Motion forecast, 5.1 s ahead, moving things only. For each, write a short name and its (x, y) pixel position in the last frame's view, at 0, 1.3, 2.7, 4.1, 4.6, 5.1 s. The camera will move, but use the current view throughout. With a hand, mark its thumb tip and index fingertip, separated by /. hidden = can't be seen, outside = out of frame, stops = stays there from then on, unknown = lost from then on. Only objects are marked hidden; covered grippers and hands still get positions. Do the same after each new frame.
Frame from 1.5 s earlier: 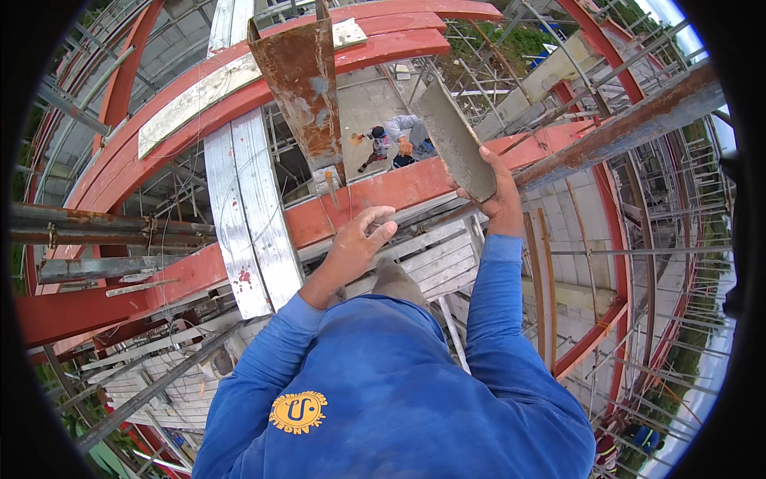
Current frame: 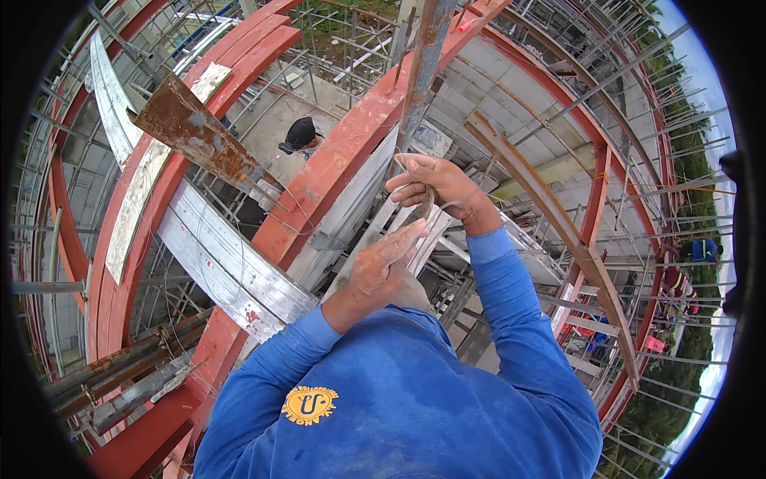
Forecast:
grey cement-coated metal chute: (425, 206) (502, 197) (439, 117) (431, 116) (436, 110) (433, 116)
thin tie wire: (448, 206) (515, 201) (459, 125) (446, 124) (461, 115) (488, 113)
left hand: (415, 252)/(421, 218) (512, 198)/(513, 196) (448, 141)/(454, 127) (408, 105)/(414, 117) (385, 111)/(394, 111) (392, 97)/(374, 87)
right hand: (413, 159)/(396, 163) (559, 180)/(547, 173) (487, 117)/(484, 107) (472, 92)/(465, 96) (472, 91)/(464, 96) (483, 101)/(474, 107)

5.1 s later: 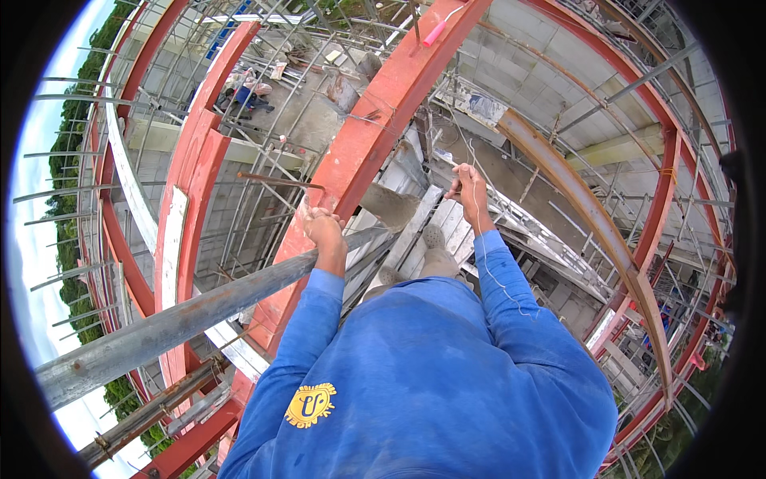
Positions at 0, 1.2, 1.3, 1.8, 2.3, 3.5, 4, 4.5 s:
grey cement-coated metal chute: (388, 205) (386, 204) (386, 206) (386, 207) (385, 207) (389, 209) (393, 185) (397, 197)
thin tie wire: (472, 180) (465, 170) (465, 172) (461, 174) (465, 175) (469, 185) (473, 139) (465, 154)
left hand: (320, 210)/(305, 196) (322, 164)/(317, 175) (320, 162)/(319, 176) (313, 160)/(322, 181) (308, 168)/(309, 170) (301, 189)/(312, 189) (307, 194)/(315, 193) (396, 204)/(397, 219)
right hand: (463, 164)/(452, 172) (462, 159)/(452, 166) (463, 162)/(453, 168) (463, 163)/(453, 169) (463, 164)/(452, 171) (476, 172)/(466, 178) (482, 122)/(471, 126) (479, 140)/(467, 147)

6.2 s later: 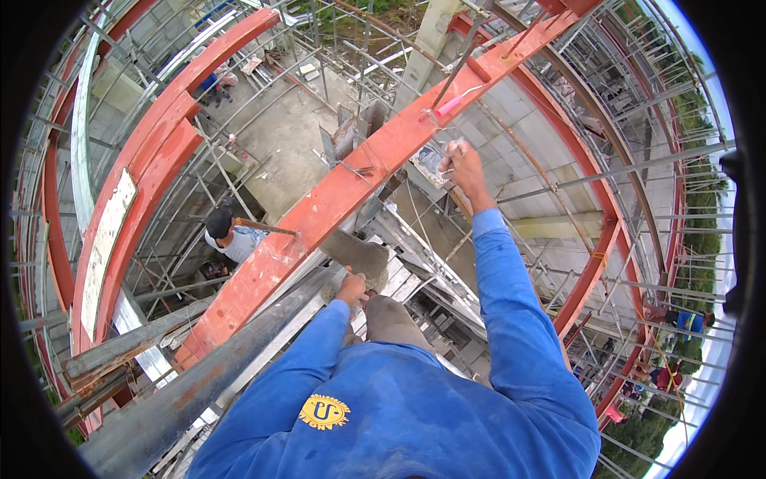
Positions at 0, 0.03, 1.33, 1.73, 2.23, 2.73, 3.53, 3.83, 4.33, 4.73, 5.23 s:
grey cement-coated metal chute: (357, 256) (358, 255) (377, 232) (370, 227) (377, 223) (378, 226) (395, 229) (396, 227) (369, 230) stops
thin tie wire: (448, 150) (449, 146) (468, 108) (457, 116) (444, 126) (432, 135) (422, 129) (425, 129) (417, 138) stops
left hand: (364, 271)/(363, 279) (365, 270)/(364, 278) (372, 272)/(373, 260) (375, 270)/(377, 255) (429, 81)/(429, 61) (403, 92)/(403, 87) (421, 50)/(416, 44) (441, 84)/(426, 71) (466, 98)/(453, 84) (400, 212)/(379, 214) (372, 257)/(359, 242)
right hand: (452, 144)/(447, 152) (455, 139)/(450, 148) (475, 103)/(473, 111) (446, 84)/(445, 82) (441, 87)/(436, 83) (440, 134)/(438, 133) (428, 146)/(418, 145) (431, 151)/(424, 146) (391, 203)/(402, 196) (382, 235)/(386, 232) (382, 236)/(385, 233)

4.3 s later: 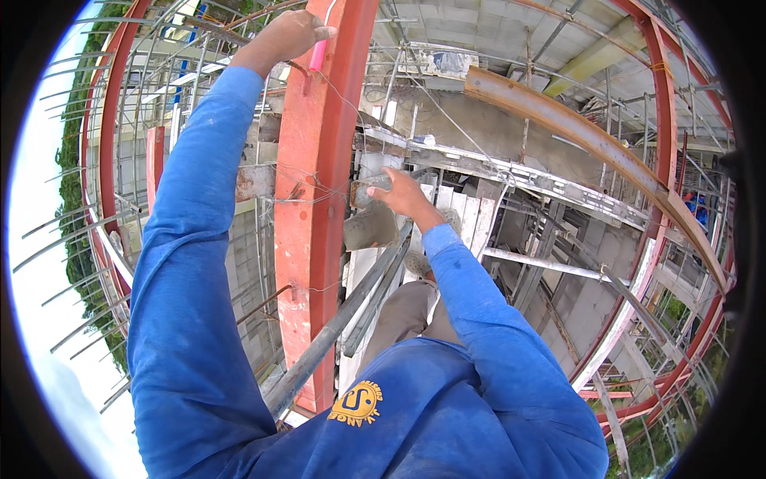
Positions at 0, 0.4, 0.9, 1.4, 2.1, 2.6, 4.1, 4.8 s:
grey cement-coated metal chute: (369, 228) (379, 222) (372, 225) (370, 228) (373, 224) (369, 225) (357, 247) (357, 247)
left hand: (330, 34)/(310, 32) (374, 199)/(360, 213) (391, 250)/(376, 238) (374, 276)/(374, 277) (287, 342)/(292, 346) (289, 288)/(281, 274) (285, 272)/(296, 271) (292, 285)/(297, 279)
right hand: (371, 188)/(384, 167) (394, 217)/(400, 208) (392, 220)/(398, 212) (394, 219)/(401, 211) (394, 224)/(401, 217) (389, 220)/(401, 214) (313, 280)/(322, 276) (312, 273)/(321, 270)

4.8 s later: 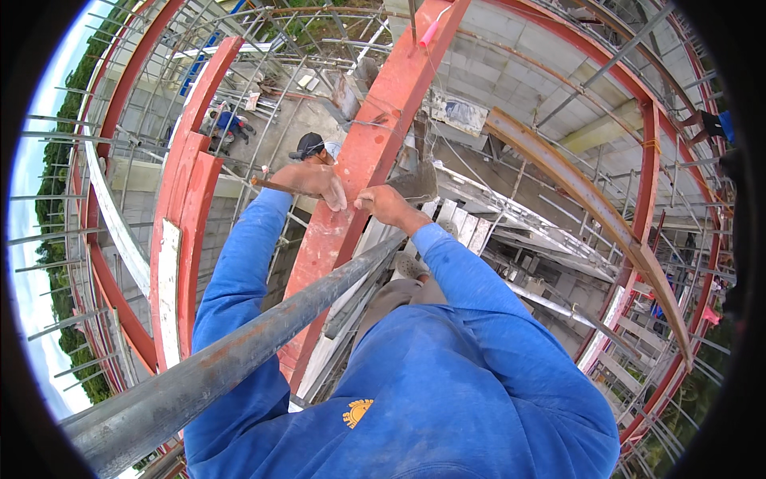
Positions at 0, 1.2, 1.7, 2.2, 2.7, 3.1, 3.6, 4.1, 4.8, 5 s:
left hand: (338, 206)/(340, 205) (341, 266)/(342, 247) (330, 276)/(327, 262) (344, 294)/(343, 287) (343, 284)/(343, 277) (345, 265)/(344, 260) (354, 249)/(348, 248) (369, 283)/(367, 283) (358, 269)/(362, 262) (355, 268)/(360, 263)
right hand: (356, 204)/(363, 207) (367, 252)/(366, 250) (388, 237)/(386, 234) (403, 279)/(399, 276) (384, 271)/(381, 266) (357, 252)/(355, 248) (354, 254)/(344, 253) (345, 251)/(346, 253) (374, 244)/(376, 239) (377, 237)/(379, 242)

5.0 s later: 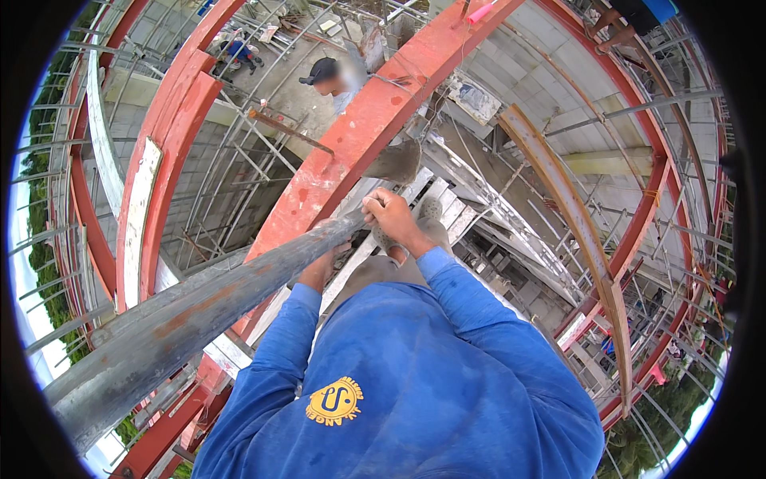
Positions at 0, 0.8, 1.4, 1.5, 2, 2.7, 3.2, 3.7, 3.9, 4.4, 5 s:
left hand: (334, 227)/(340, 222) (329, 229)/(331, 222) (351, 234)/(352, 237) (353, 235)/(355, 240) (369, 248)/(374, 256) (368, 246)/(368, 254) (361, 237)/(353, 231) (374, 235)/(377, 220) (377, 223)/(382, 213) (375, 221)/(376, 211) (369, 238)/(372, 234)
right hand: (366, 201)/(366, 206) (352, 240)/(350, 246) (352, 243)/(362, 242) (360, 246)/(371, 234) (374, 234)/(375, 230) (376, 233)/(380, 232) (372, 233)/(381, 232) (377, 237)/(377, 231) (380, 233)/(380, 227) (414, 158)/(425, 159) (418, 158)/(425, 161)

